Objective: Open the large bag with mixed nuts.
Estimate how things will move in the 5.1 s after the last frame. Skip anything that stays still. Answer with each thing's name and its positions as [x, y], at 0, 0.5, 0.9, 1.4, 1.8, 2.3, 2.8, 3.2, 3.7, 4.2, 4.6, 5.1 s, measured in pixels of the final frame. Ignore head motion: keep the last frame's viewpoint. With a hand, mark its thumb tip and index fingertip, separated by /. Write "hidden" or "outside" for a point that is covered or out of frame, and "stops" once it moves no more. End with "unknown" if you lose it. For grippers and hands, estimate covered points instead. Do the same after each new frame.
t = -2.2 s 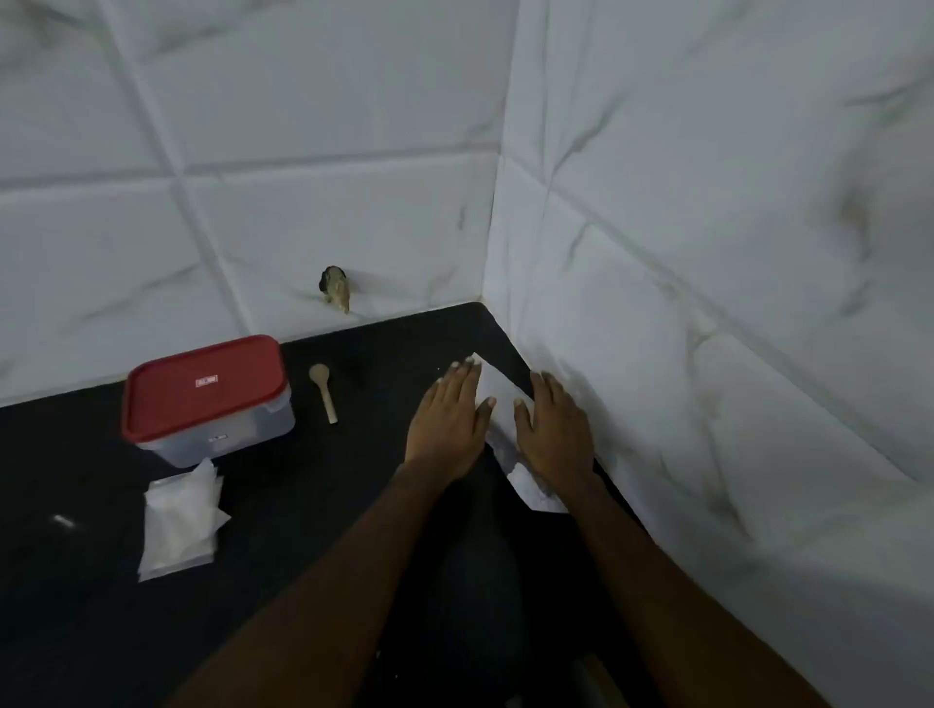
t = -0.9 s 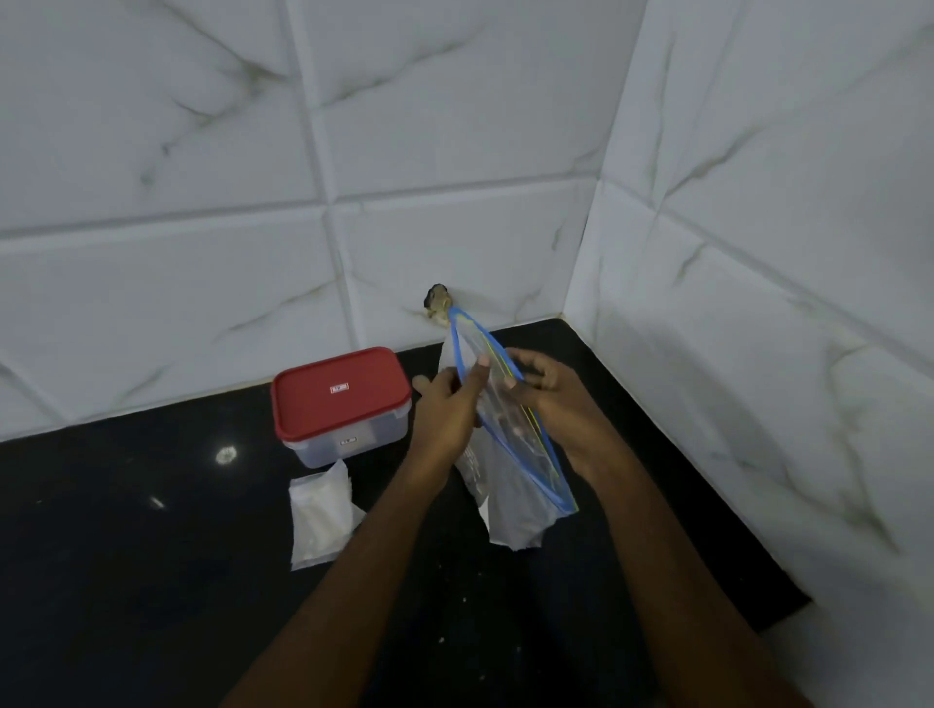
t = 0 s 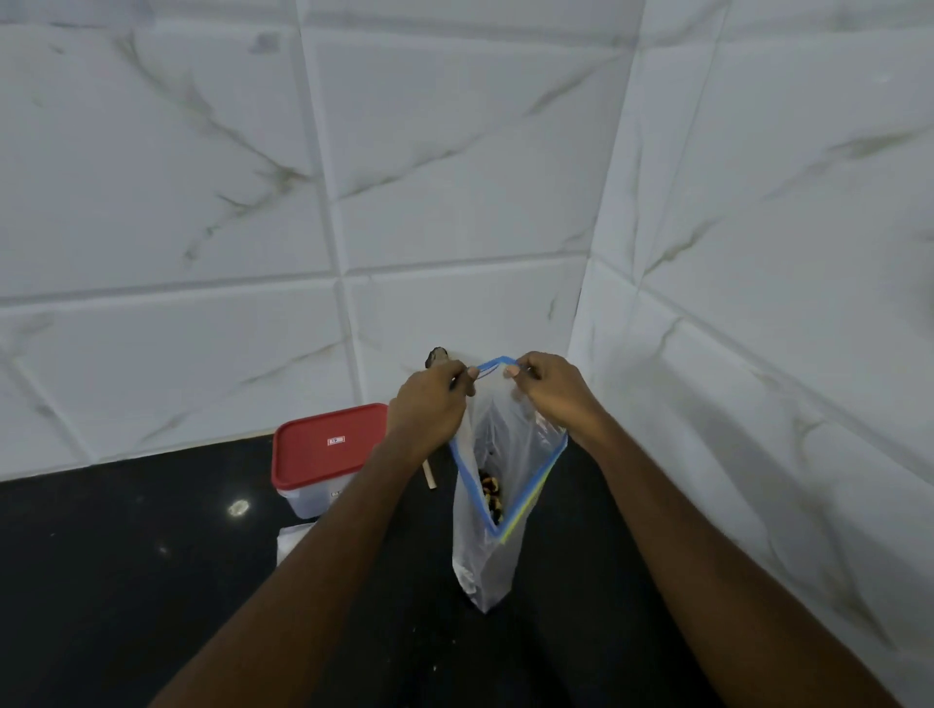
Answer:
large clear zip bag of mixed nuts: [496, 474] [487, 482] [488, 490] [473, 497] [478, 491] [482, 509] [483, 509] [479, 511] [464, 520] [478, 495] stops
left hand: [471, 363]/[470, 392] [449, 391]/[460, 401] [452, 413]/[446, 430] [447, 456]/[448, 462] [427, 455]/[432, 436] [476, 487]/[462, 481] [454, 508]/[465, 485] [429, 480]/[455, 487] [419, 401]/[442, 430] [444, 405]/[468, 420] [456, 397]/[433, 389] [456, 391]/[449, 404]
right hand: [509, 363]/[507, 377] [523, 418]/[524, 429] [535, 430]/[521, 420] [514, 436]/[510, 479] [540, 442]/[527, 438] [504, 488]/[500, 466] [523, 503]/[516, 495] [535, 492]/[505, 486] [516, 406]/[505, 423] [496, 419]/[480, 420] [479, 414]/[488, 410] [479, 384]/[489, 411]

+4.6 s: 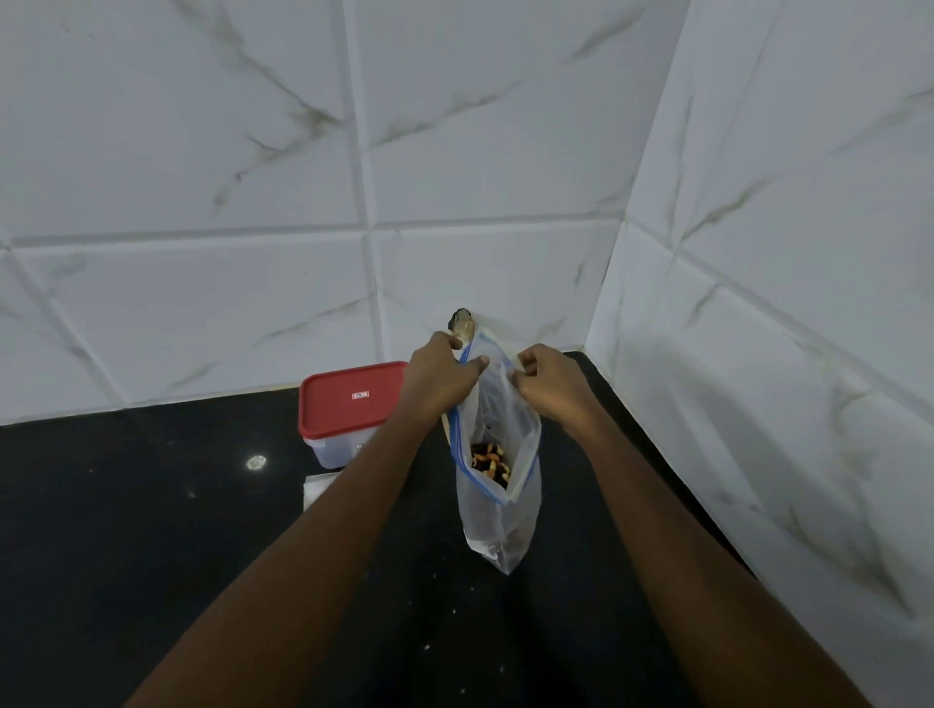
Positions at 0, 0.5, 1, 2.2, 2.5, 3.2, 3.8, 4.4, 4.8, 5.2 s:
large clear zip bag of mixed nuts: [496, 455] [501, 453] [497, 458] [497, 450] [499, 448] [490, 466] [491, 463] [481, 475] [492, 472] [489, 471]
left hand: [485, 355]/[461, 347] [485, 349]/[477, 362] [473, 361]/[471, 381] [465, 388]/[474, 391] [456, 394]/[464, 381] [475, 448]/[478, 453] [440, 447]/[446, 443] [428, 384]/[447, 405] [466, 396]/[480, 399] [457, 370]/[454, 384]
right hand: [507, 373]/[516, 370] [509, 343]/[518, 370] [521, 379]/[522, 403] [526, 407]/[517, 401] [543, 409]/[534, 395] [514, 461]/[505, 459] [531, 448]/[517, 437] [542, 402]/[517, 421] [516, 399]/[501, 400] [502, 386]/[514, 397]

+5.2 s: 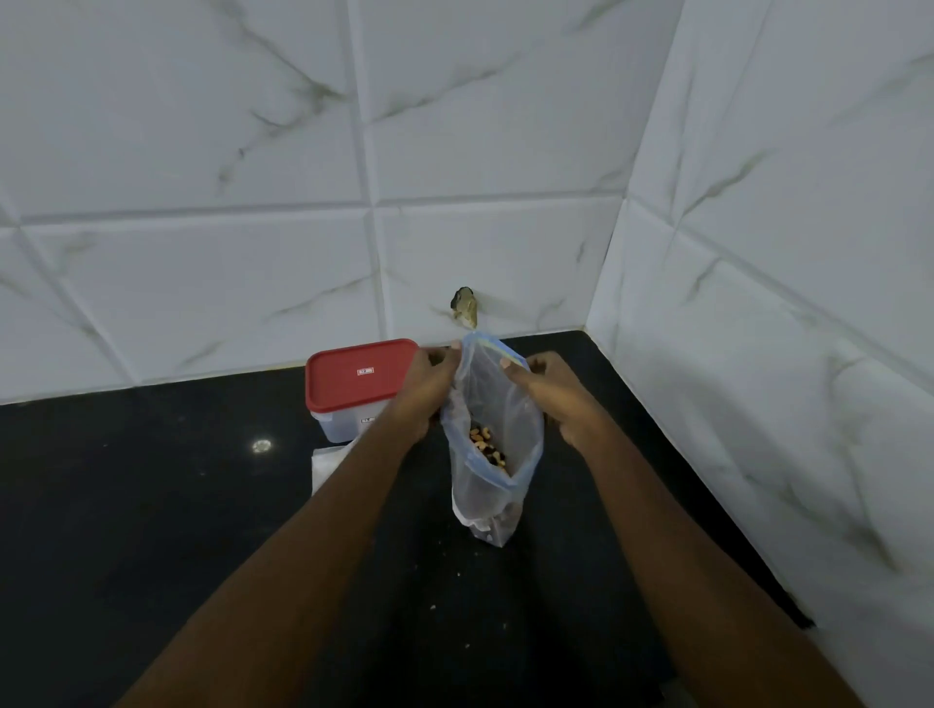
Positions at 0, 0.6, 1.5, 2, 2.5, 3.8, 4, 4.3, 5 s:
left hand: [460, 343]/[457, 358] [470, 340]/[465, 362] [462, 362]/[468, 370] [471, 397]/[467, 404] [475, 395]/[477, 407] [456, 435]/[464, 426] [463, 438]/[471, 425] [481, 447]/[480, 451] [454, 422]/[465, 428]
right hand: [504, 359]/[516, 370] [496, 339]/[495, 356] [528, 369]/[517, 369] [521, 407]/[518, 414] [526, 400]/[515, 409] [519, 435]/[513, 426] [520, 436]/[514, 424] [508, 439]/[502, 427] [520, 430]/[492, 437]

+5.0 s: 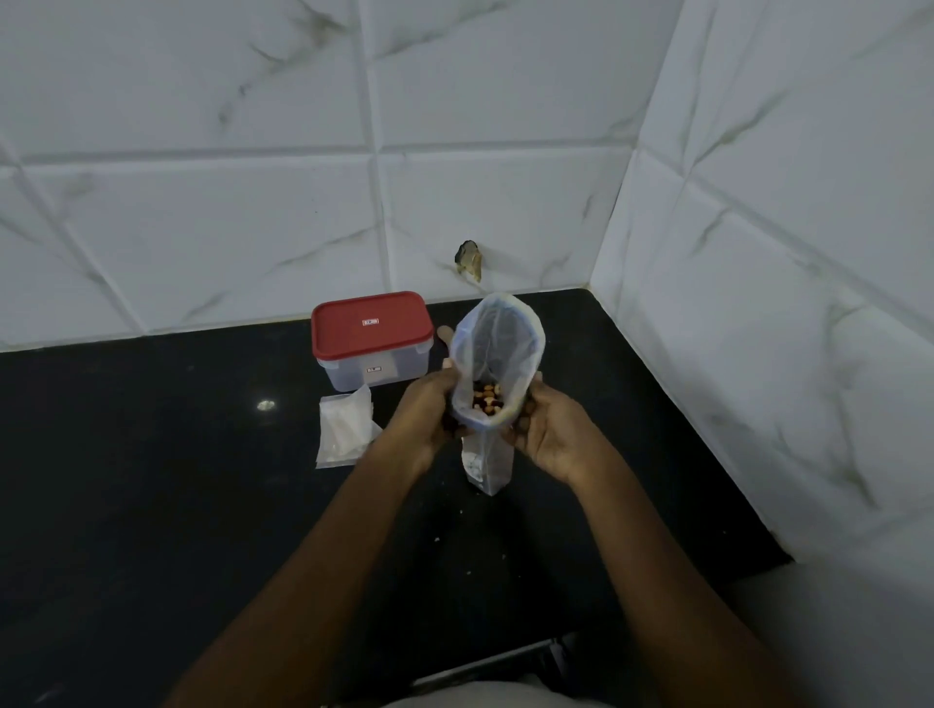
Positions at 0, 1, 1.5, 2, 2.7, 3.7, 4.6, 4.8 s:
large clear zip bag of mixed nuts: [493, 391] [490, 397] [487, 398] [496, 404] [497, 392] [482, 365] [488, 379] [487, 385]
left hand: [459, 367]/[470, 373] [482, 312]/[469, 332] [483, 304]/[470, 327] [466, 326]/[464, 338] [467, 357]/[469, 338] [483, 366]/[477, 374] [447, 364]/[468, 370] [430, 333]/[430, 351]
right hand: [522, 375]/[495, 381] [499, 316]/[507, 312] [502, 301]/[499, 320] [514, 339]/[510, 349] [527, 358]/[517, 346] [516, 365]/[513, 361] [528, 371]/[509, 374] [529, 350]/[535, 354]

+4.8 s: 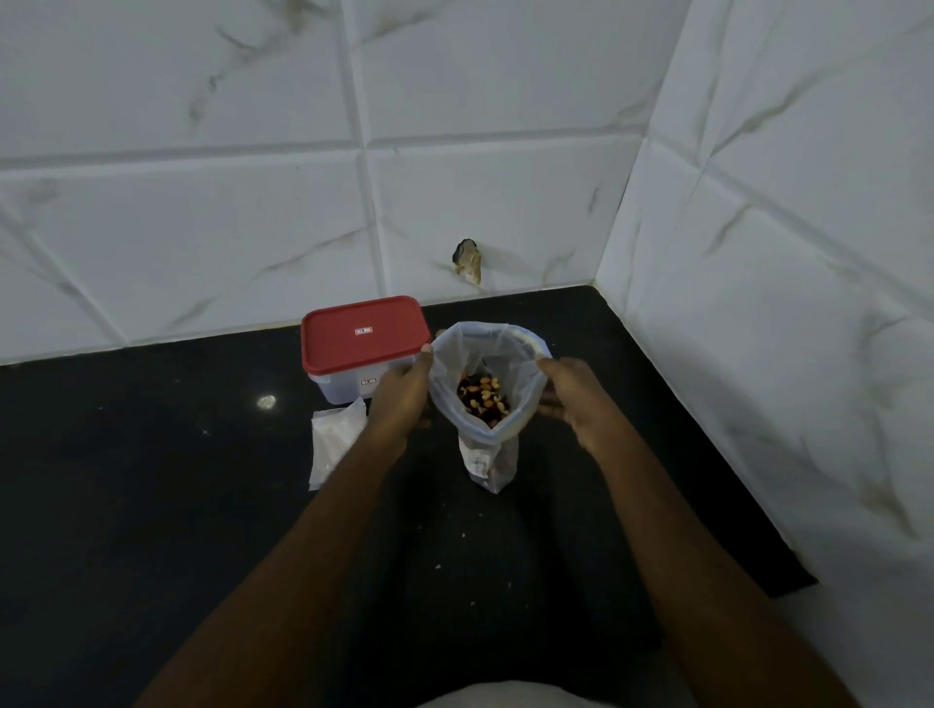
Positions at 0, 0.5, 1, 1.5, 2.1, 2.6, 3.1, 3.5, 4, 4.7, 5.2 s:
large clear zip bag of mixed nuts: [489, 400] [486, 399] [484, 405] [498, 411] [489, 426] [486, 411] [485, 404] [483, 406] [481, 416] [486, 438] [487, 428]
left hand: [426, 347]/[428, 364] [470, 364]/[465, 353] [487, 341]/[486, 347] [480, 338]/[485, 350] [454, 374]/[457, 378] [466, 404]/[463, 411] [458, 407]/[466, 406] [452, 409]/[458, 393] [462, 437]/[455, 399] [464, 410]/[473, 417] [462, 394]/[456, 385]
right hand: [534, 362]/[540, 364] [508, 331]/[515, 333] [504, 323]/[505, 319] [522, 334]/[508, 347] [529, 391]/[517, 391] [517, 407]/[510, 410] [519, 409]/[508, 399] [521, 407]/[510, 395] [511, 431]/[509, 407] [504, 414]/[492, 426] [511, 393]/[508, 372]

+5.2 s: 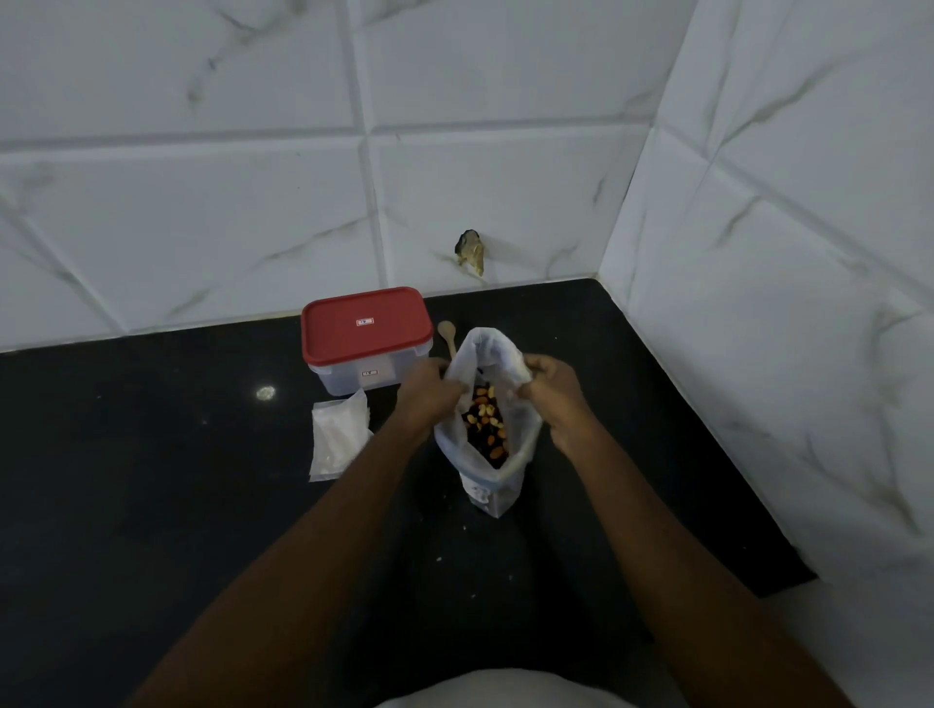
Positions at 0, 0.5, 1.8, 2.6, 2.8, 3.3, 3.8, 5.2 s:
left hand: [464, 386]/[458, 377] [465, 340]/[463, 334] [452, 379]/[459, 377] [458, 416]/[464, 411] [460, 431]/[462, 421] [458, 454]/[463, 429] [469, 443]/[474, 443] [468, 368]/[472, 383]
right hand: [513, 385]/[511, 365] [513, 329]/[510, 333] [523, 388]/[510, 378] [524, 426]/[516, 421] [514, 434]/[507, 437] [525, 439]/[513, 432] [508, 432]/[505, 425] [499, 362]/[485, 382]

